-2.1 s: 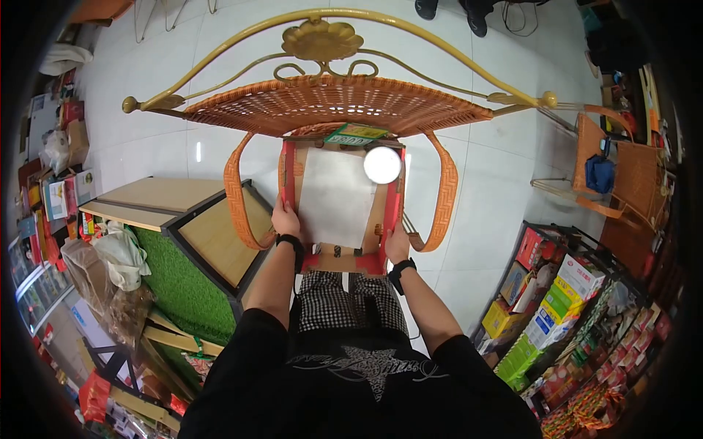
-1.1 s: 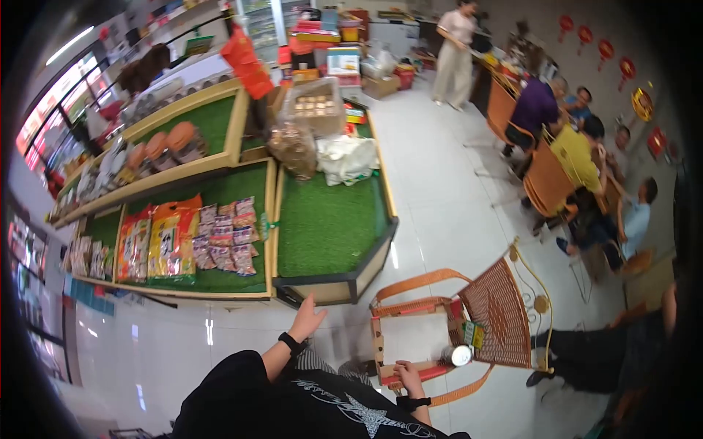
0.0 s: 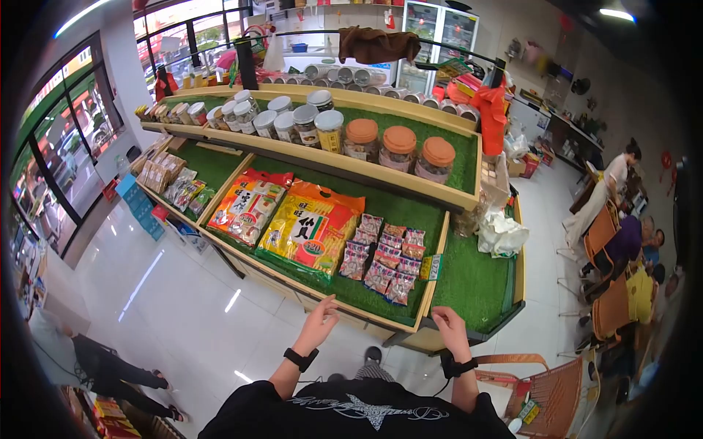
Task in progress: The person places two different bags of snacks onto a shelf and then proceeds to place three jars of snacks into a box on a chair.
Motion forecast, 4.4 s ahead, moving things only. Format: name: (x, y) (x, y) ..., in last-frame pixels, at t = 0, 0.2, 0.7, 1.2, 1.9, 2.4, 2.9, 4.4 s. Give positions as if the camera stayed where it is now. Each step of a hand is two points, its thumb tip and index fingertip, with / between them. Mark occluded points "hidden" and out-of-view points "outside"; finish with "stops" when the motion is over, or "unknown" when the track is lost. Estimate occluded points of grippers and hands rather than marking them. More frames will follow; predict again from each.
orange-lidded snack jar: (435, 160) (435, 160) (435, 160) (438, 156) (438, 163) (391, 247) (394, 300) outside
left hand: (339, 316)/(332, 296) (347, 291)/(340, 270) (410, 200)/(408, 173) (436, 176)/(432, 137) (424, 185)/(431, 154) (377, 270)/(392, 217) (363, 318)/(403, 274) outside
right hand: (436, 317)/(435, 309) (446, 285)/(449, 274) (447, 179)/(462, 151) (433, 168)/(443, 139) (429, 176)/(452, 150) (378, 260)/(411, 226) (371, 304)/(418, 284) outside

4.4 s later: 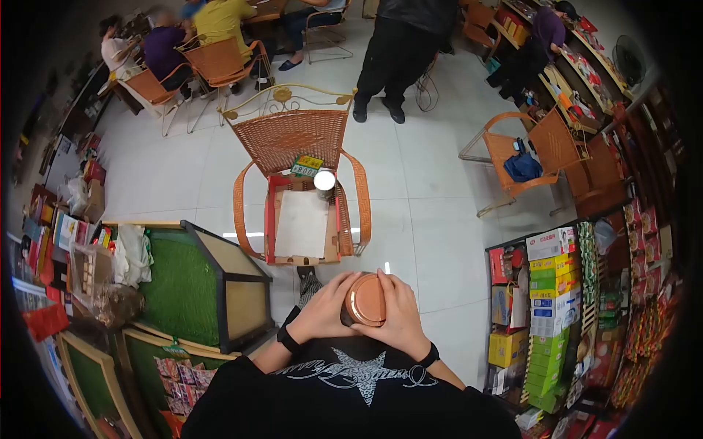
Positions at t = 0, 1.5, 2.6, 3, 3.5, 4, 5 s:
orange-lidded snack jar: (366, 301) (307, 220) (302, 190) stops
left hand: (360, 329)/(357, 271) (308, 238)/(296, 219) (283, 213)/(283, 214) (281, 179)/(282, 177) (277, 158)/(277, 147) (276, 160)/(274, 149) (233, 204)/(237, 198)
right hand: (358, 325)/(381, 272) (307, 225)/(307, 201) (356, 241)/(361, 222) (381, 204)/(395, 187) (377, 162)/(383, 146) (376, 156)/(379, 143) (326, 160)/(324, 148)

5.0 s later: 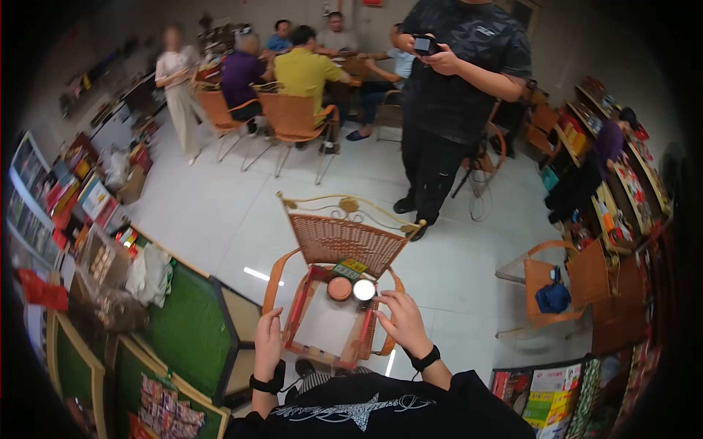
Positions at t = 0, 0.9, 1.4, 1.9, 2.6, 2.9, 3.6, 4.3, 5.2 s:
orange-lidded snack jar: hidden hidden hidden hidden hidden hidden hidden outside (327, 411)
left hand: (275, 320)/(279, 312) outside outside unknown
right hand: (379, 315)/(381, 302) outside (157, 430)/(144, 422) unknown

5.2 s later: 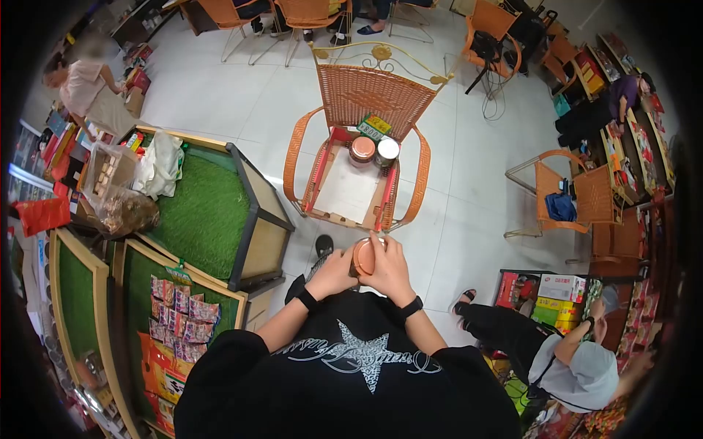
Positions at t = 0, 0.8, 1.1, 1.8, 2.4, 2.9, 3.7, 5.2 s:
orange-lidded snack jar: (365, 258) (360, 133) (362, 138) stops
left hand: (357, 279)/(357, 242) (356, 164)/(346, 146) (321, 222)/(308, 216) (279, 353)/(258, 372) outside outside outside (106, 375)/(83, 375)
right hand: (364, 273)/(375, 233) (359, 146)/(365, 120) (360, 149)/(366, 123) (320, 247)/(303, 220) (273, 378)/(245, 364) (239, 409)/(212, 401) (170, 412)/(153, 403) (89, 376)/(74, 368)

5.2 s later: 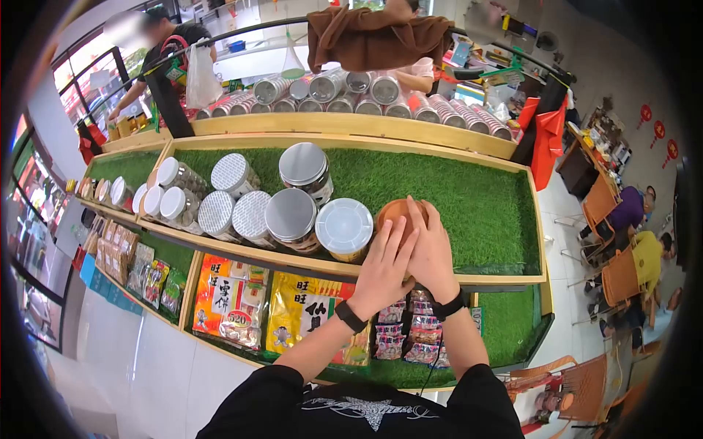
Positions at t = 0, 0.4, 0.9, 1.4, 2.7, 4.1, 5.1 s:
orange-lidded snack jar: (400, 227) (404, 224) (443, 274) (376, 431) outside (553, 414) (567, 403)
left hand: (410, 276)/(413, 229) (411, 275)/(414, 230) (411, 320)/(393, 271) outside/(360, 415) outside (550, 420)/(560, 401) (561, 409)/(563, 394)
right hand: (404, 237)/(411, 200) (401, 238)/(406, 202) (424, 300)/(471, 265) outside outside (564, 415)/(577, 410) (571, 404)/(589, 395)

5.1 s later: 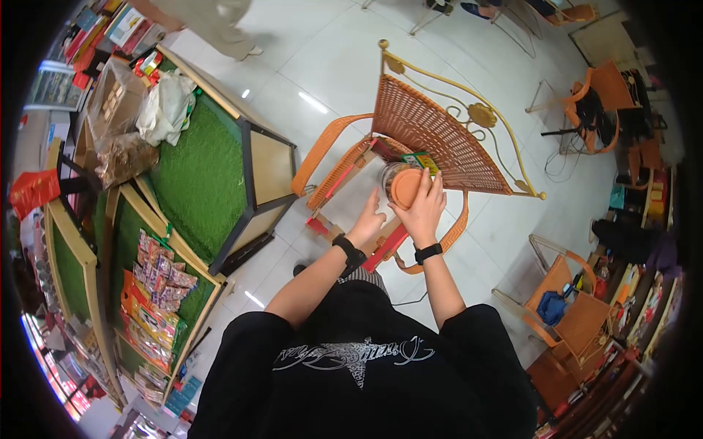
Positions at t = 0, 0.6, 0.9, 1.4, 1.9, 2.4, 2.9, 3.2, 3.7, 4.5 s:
yellow-label jar with pale lid: (85, 340) (85, 340) (85, 340) (85, 340) (85, 340) (85, 340) (85, 340) (83, 340) (84, 343) (119, 386)
left hand: (383, 219)/(375, 186) (272, 244)/(277, 227) (200, 340)/(199, 318) unknown
right hand: (392, 205)/(427, 169) (341, 235)/(370, 202) (250, 314)/(241, 290) (201, 366)/(177, 356) (149, 356)/(130, 344) unknown

